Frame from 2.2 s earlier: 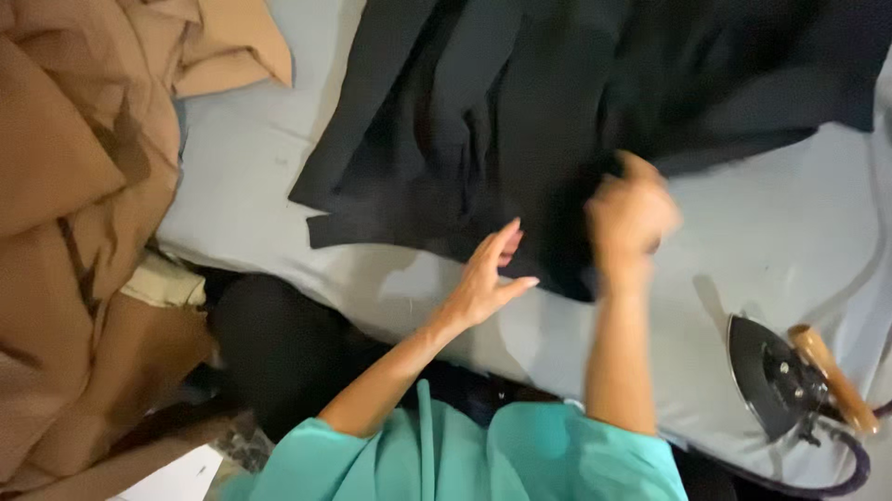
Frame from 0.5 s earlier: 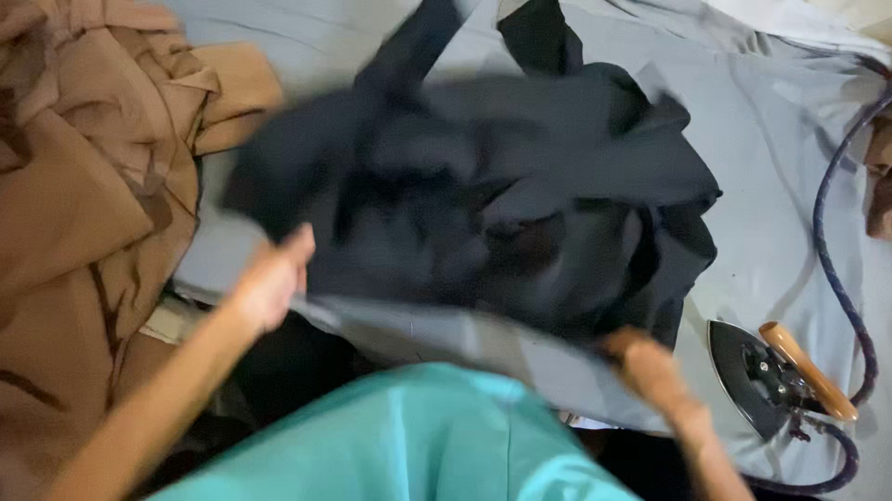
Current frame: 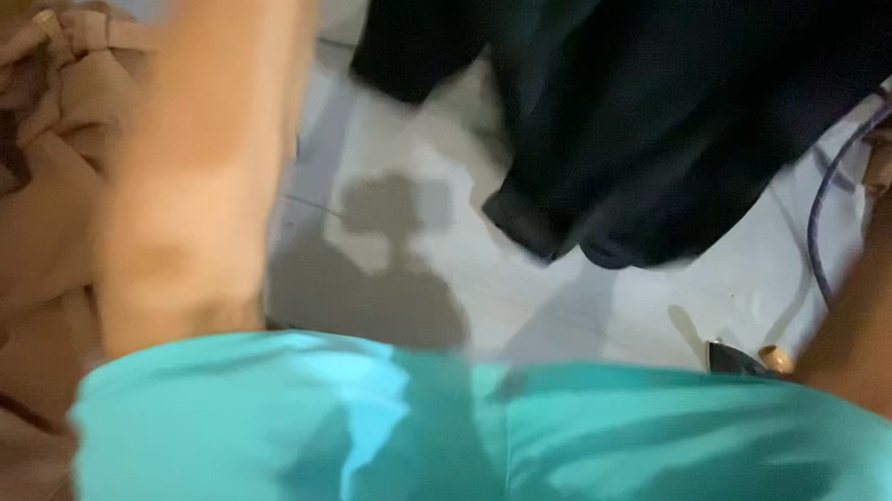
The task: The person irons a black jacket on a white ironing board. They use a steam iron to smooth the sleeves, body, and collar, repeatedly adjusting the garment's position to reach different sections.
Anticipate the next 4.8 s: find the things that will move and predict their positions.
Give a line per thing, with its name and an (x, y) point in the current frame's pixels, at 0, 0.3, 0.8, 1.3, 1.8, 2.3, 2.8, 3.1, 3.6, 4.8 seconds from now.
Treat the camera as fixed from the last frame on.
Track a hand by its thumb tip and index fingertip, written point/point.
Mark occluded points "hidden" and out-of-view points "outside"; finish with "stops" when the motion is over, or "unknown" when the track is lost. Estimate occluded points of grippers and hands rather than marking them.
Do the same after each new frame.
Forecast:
black jacket: (561, 99) (608, 37) (530, 164) (514, 173) (509, 182) (489, 174) (464, 163) (447, 172) stops
steam iron with wooden handle: (750, 362) (750, 362) (750, 362) (774, 374) (703, 332) (526, 267) (362, 245) (301, 236) (279, 230) (696, 364)

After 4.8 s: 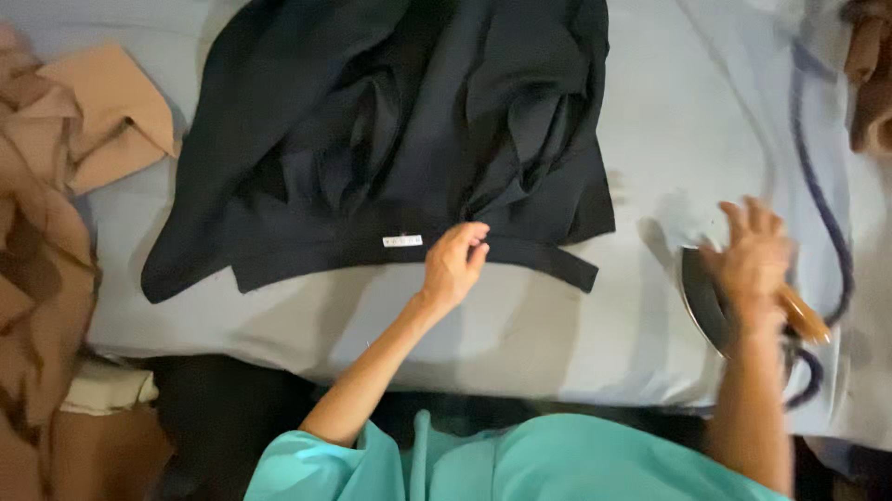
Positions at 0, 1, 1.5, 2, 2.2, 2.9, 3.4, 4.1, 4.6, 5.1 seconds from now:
black jacket: (404, 125) (338, 119) (354, 133) (344, 144) (340, 133) (343, 154) (356, 134) (324, 183) (312, 177) (304, 179)
left hand: (488, 247)/(486, 230) (361, 270)/(364, 261) (417, 285)/(411, 289) (427, 290)/(409, 298) (430, 289)/(403, 293) (119, 288)/(116, 258) (148, 234)/(103, 232) (134, 291)/(121, 258) (535, 262)/(542, 246) (573, 302)/(582, 262)
right hand: (697, 236)/(719, 202) (464, 67)/(459, 83) (452, 11)/(464, 17) unknown

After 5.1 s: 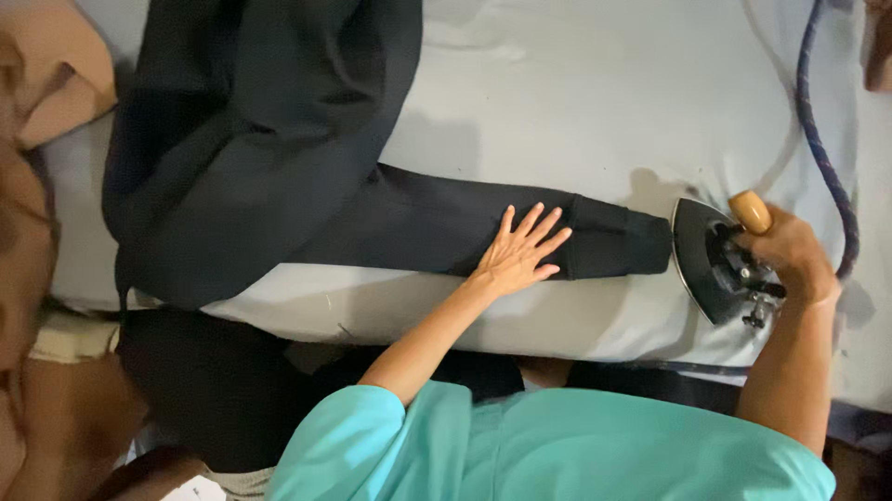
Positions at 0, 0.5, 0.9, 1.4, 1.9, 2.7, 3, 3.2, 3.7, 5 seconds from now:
black jacket: (272, 139) (272, 139) (272, 139) (262, 144) (261, 137) (261, 137) (269, 126) (273, 130) (273, 115) (279, 141)
steam iron with wooden handle: (728, 256) (668, 241) (569, 231) (464, 208) (364, 189) (732, 259) (732, 259) (732, 259) (712, 258) (517, 233)
left hand: (556, 271)/(568, 229) (541, 244)/(550, 218) (364, 196)/(321, 156) (319, 215)/(272, 194) (282, 235)/(278, 224) (323, 279)/(314, 245) (241, 257)/(251, 231) (175, 229)/(187, 217) (299, 181)/(303, 156) (83, 169)/(77, 154)
right hand: (740, 231)/(753, 202) (685, 246)/(680, 213) (578, 217)/(563, 197) (468, 192)/(454, 175) (367, 179)/(349, 157) (637, 277)/(639, 240) (630, 256)/(628, 238) (651, 265)/(650, 254) (723, 242)/(725, 203) (516, 230)/(499, 209)

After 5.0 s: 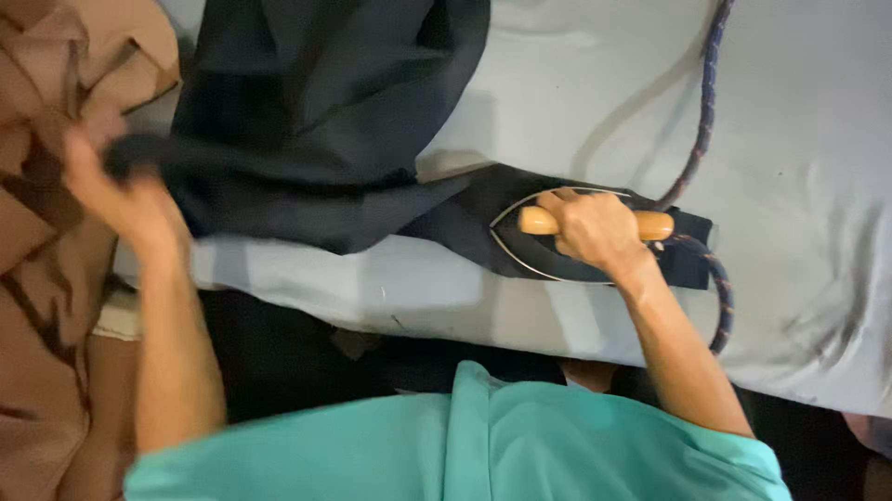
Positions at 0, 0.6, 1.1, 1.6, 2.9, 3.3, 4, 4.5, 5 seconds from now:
black jacket: (328, 125) (315, 101) (315, 101) (312, 87) (311, 108) (302, 107) stops
steam iron with wooden handle: (571, 234) (491, 215) (784, 271) (819, 289) (819, 289) (819, 289) (791, 271) (790, 263) (592, 221)
left hand: (138, 148)/(133, 132) (230, 159)/(120, 130) (194, 177)/(186, 179) (127, 71)/(122, 67) (587, 246)/(611, 208) (601, 282)/(617, 240) (577, 284)/(583, 235) (584, 280)/(588, 232) (452, 211)/(419, 169)
right hand: (563, 227)/(547, 204) (494, 198)/(480, 177) (804, 246)/(812, 217) (707, 212)/(719, 226) (698, 256)/(706, 268) (672, 276)/(667, 256) (777, 232)/(819, 204) (813, 242)/(824, 226) (591, 189)/(585, 166)

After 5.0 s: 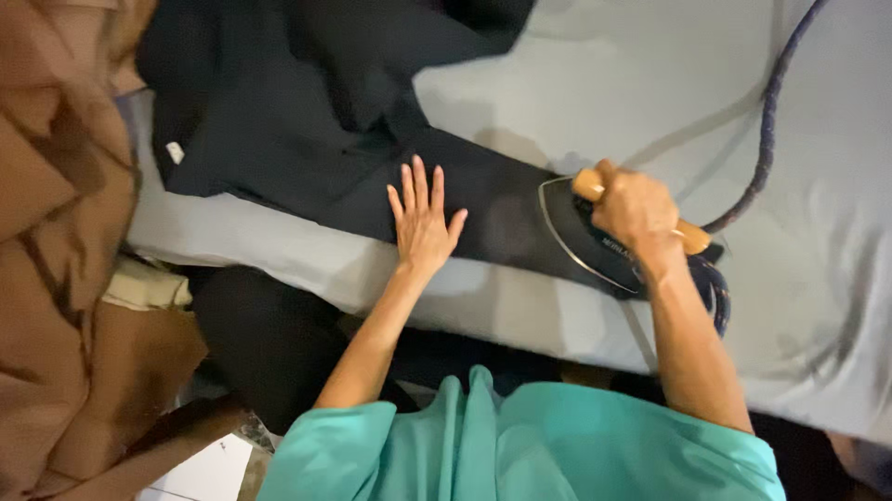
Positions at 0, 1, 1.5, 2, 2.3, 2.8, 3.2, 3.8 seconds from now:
black jacket: (321, 97) (321, 97) (341, 80) (370, 73) (370, 73) (370, 73) (377, 100) (358, 92)
steam iron with wooden handle: (610, 230) (465, 158) (309, 179) (196, 188) (293, 172) (394, 139) (492, 166) (335, 177)
left hand: (465, 213)/(436, 168) (255, 160)/(197, 145) (244, 185)/(236, 192) (133, 176)/(103, 143) (216, 184)/(182, 141) (270, 152)/(240, 120) (248, 187)/(222, 171) (208, 192)/(166, 171)
right hand: (608, 199)/(602, 176) (488, 144)/(476, 112) (371, 163)/(349, 142) (248, 187)/(221, 164) (352, 165)/(321, 142) (436, 119)/(419, 102) (530, 155)/(519, 133) (374, 186)/(358, 176)

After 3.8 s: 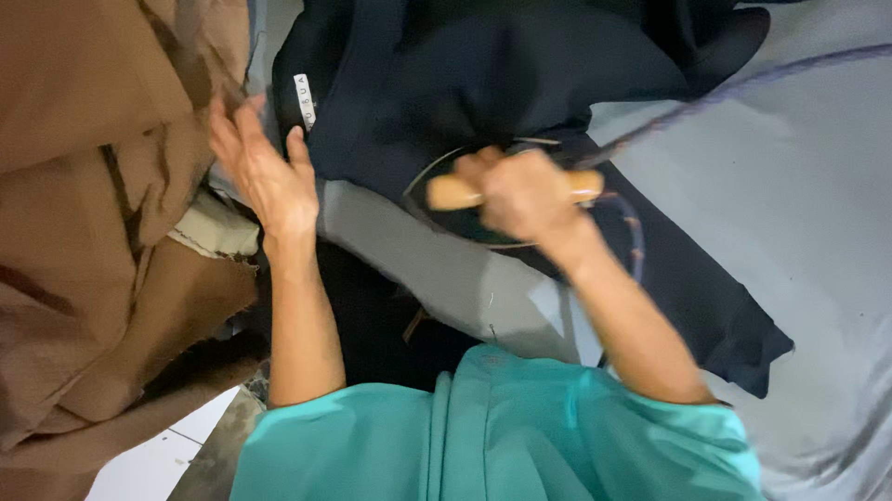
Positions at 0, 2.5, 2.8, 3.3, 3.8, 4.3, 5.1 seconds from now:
black jacket: (509, 90) (430, 132) (382, 154) (382, 154) (382, 154) (369, 158) (328, 151)
steam iron with wooden handle: (488, 195) (848, 410) (848, 410) (819, 383) (697, 350) (624, 286) (565, 197)
left hand: (297, 139)/(263, 105) outside (609, 262)/(640, 220) (648, 274)/(665, 233) (444, 47)/(498, 11) (478, 45)/(454, 28) (430, 35)/outside
right hand: (486, 193)/(475, 178) (766, 323)/(781, 312) (657, 289)/(696, 271) (831, 357)/(852, 332) (723, 349)/(729, 324) (630, 285)/(627, 261) (569, 174)/(566, 149)

